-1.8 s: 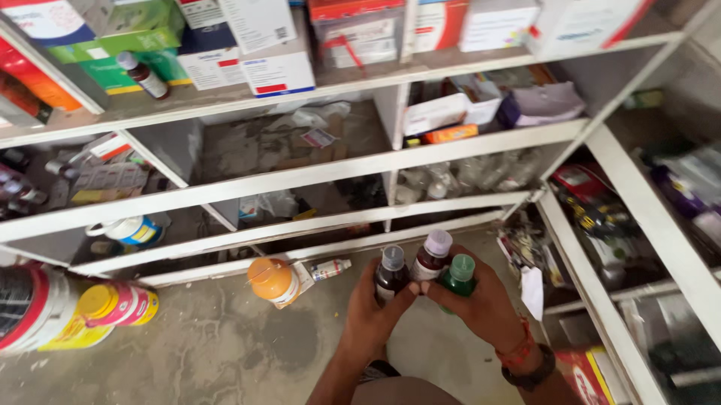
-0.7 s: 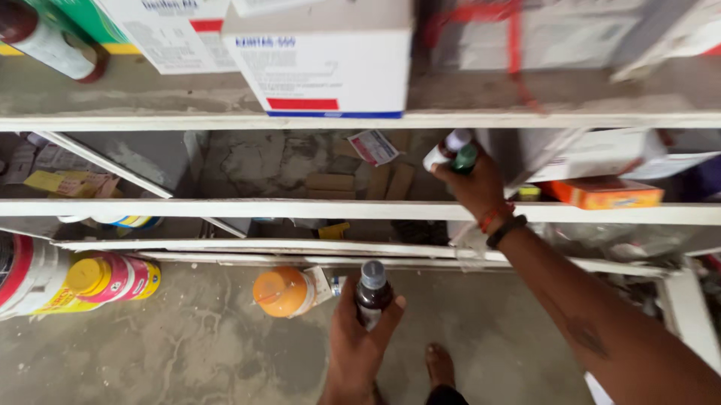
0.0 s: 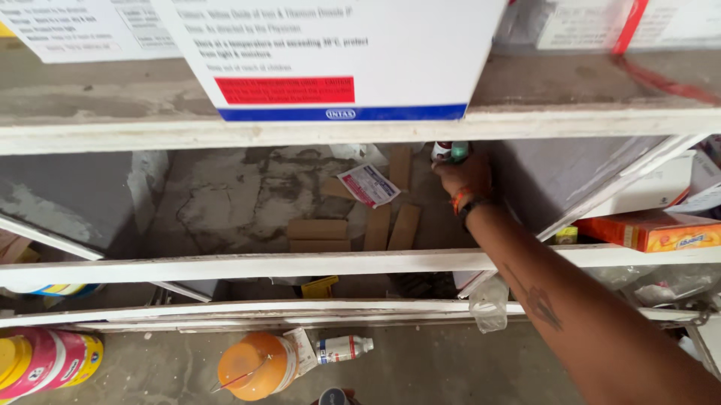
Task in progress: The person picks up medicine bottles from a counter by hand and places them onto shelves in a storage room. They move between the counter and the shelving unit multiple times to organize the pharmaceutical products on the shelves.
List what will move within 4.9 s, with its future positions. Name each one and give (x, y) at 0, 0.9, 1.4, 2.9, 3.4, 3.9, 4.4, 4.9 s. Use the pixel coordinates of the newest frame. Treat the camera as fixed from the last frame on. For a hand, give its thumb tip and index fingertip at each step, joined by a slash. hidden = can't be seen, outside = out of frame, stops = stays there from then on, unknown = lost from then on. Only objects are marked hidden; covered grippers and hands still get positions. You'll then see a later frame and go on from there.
brown and green medicine bottle pair: (449, 152) (434, 149) stops
dark bottle with grey cap: (333, 398) (456, 256) (451, 173) (442, 149) stops
brown cardboard strip: (403, 226) (403, 226) (403, 226) (403, 226) (403, 226) (403, 226) (403, 226) (329, 180)
brown cardboard pieces: (318, 235) (318, 235) (318, 235) (318, 235) (318, 235) (257, 220) (202, 192) (186, 201)
left hand: (379, 371)/(360, 342) (441, 316)/(397, 243) (398, 337)/(379, 289) (316, 379)/(308, 346) (315, 381)/(307, 351) (299, 391)/(292, 357) (285, 394)/(280, 362) (276, 396)/(268, 367)
right hand: (433, 163)/(454, 155) (451, 265)/(451, 241) (432, 186)/(463, 168) (228, 183)/(262, 182) (335, 239)/(327, 208) (278, 197)/(264, 178) (177, 183)/(201, 192) (346, 184)/(349, 170)

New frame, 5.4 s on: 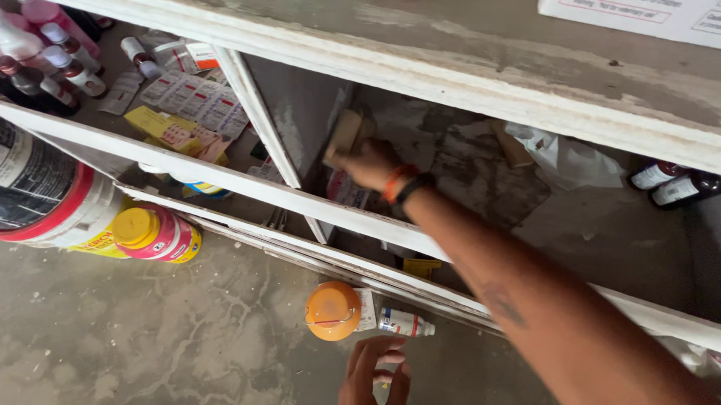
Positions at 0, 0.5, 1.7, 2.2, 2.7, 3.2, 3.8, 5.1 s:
white plastic bag: (566, 160) (564, 159) (376, 160) (482, 293) (471, 269) (454, 271) stops
left hand: (402, 367)/(399, 339) (396, 372)/(393, 345) (377, 354)/(372, 328) (368, 349)/(355, 319) (362, 361)/(356, 347) (360, 404)/(353, 388) (344, 390)/(335, 377) unknown
right hand: (330, 153)/(355, 166) (501, 156)/(522, 138) (379, 116)/(402, 141) (495, 251)/(491, 240) (490, 276)/(487, 284) (376, 169)/(423, 142) (351, 157)/(345, 126) outside

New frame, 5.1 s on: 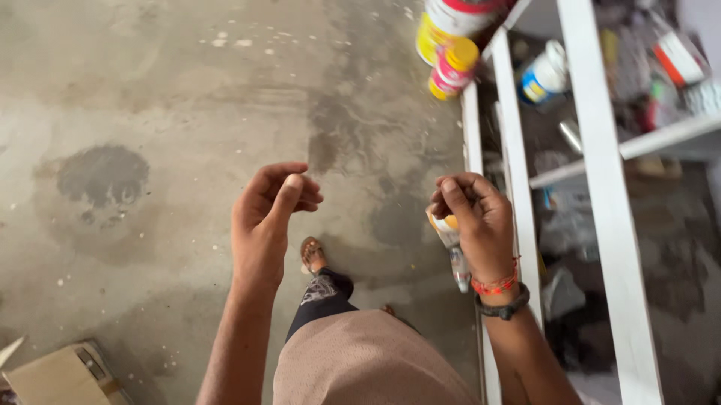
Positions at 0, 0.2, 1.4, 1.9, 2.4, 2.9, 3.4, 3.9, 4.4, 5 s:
left hand: (294, 179)/(305, 169) (185, 162)/(198, 154) outside outside outside outside outside outside outside outside
right hand: (447, 183)/(438, 185) (327, 140)/(324, 143) outside outside outside outside outside outside outside outside

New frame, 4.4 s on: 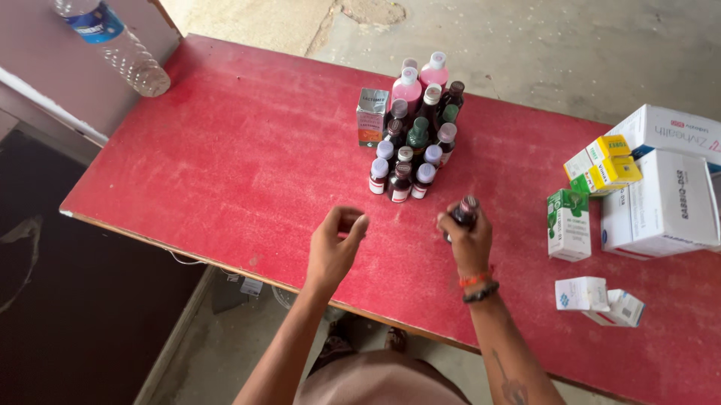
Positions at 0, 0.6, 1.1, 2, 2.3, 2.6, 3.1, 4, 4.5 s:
pair of small brown syrup bottles: (461, 217) (407, 156) (406, 136) outside outside outside hidden hidden hidden
brown syrup bottle with white cap: (379, 177) (386, 168) (361, 156) outside outside outside outside hidden hidden
brown bottle with red-white label: (400, 182) (402, 184) (365, 185) (442, 394) outside outside outside hidden hidden
left hand: (367, 218)/(362, 214) (416, 198)/(394, 156) (379, 181)/(373, 154) outside outside outside outside unknown
right hand: (443, 215)/(451, 209) (419, 199)/(428, 178) (442, 191)/(439, 187) outside outside outside outside unknown

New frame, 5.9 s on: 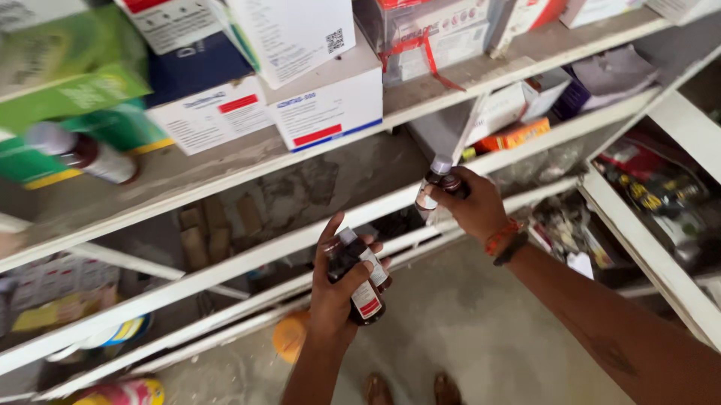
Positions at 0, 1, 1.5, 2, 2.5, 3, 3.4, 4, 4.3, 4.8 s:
pair of small brown syrup bottles: (440, 185) (399, 135) (407, 141) (406, 131) (398, 131) stops
brown syrup bottle with white cap: (365, 258) (353, 239) (360, 257) (362, 265) (362, 198) (420, 143) (408, 141) stops
brown bottle with red-white label: (356, 286) (337, 255) (343, 271) (343, 280) (359, 230) (363, 238) (358, 248) (404, 149) (416, 161) (415, 158)
left hand: (370, 267)/(341, 217) (351, 249)/(331, 222) (359, 263)/(341, 238) (359, 275)/(341, 251) (359, 214)/(339, 188) (370, 224)/(359, 210) (359, 227)/(352, 219) (338, 218)/(337, 209) (342, 256)/(341, 245) (334, 262)/(338, 252)
right hand: (433, 190)/(441, 182) (391, 145)/(402, 143) (404, 153)/(416, 131) (410, 146)/(415, 143) (374, 203)/(369, 188) (407, 160)/(412, 137) (390, 167)/(392, 146) (400, 164)/(408, 128) (411, 175)/(417, 141) (413, 178)/(418, 162)

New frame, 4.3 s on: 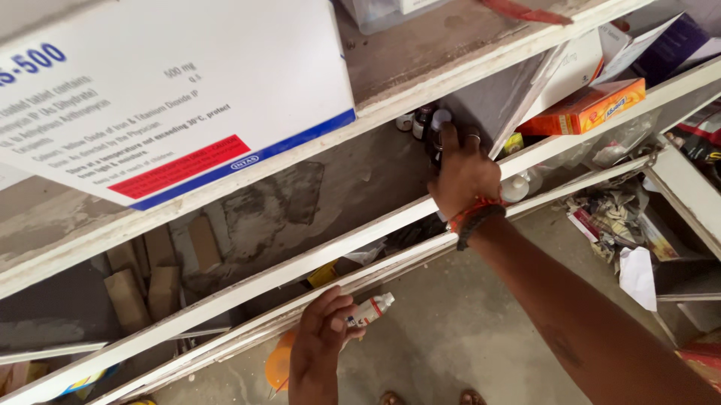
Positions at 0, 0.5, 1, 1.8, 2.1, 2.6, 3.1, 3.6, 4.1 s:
left hand: (336, 317)/(336, 290) (321, 355)/(327, 328) outside unknown
right hand: (434, 176)/(442, 124) (442, 189)/(450, 164) outside unknown

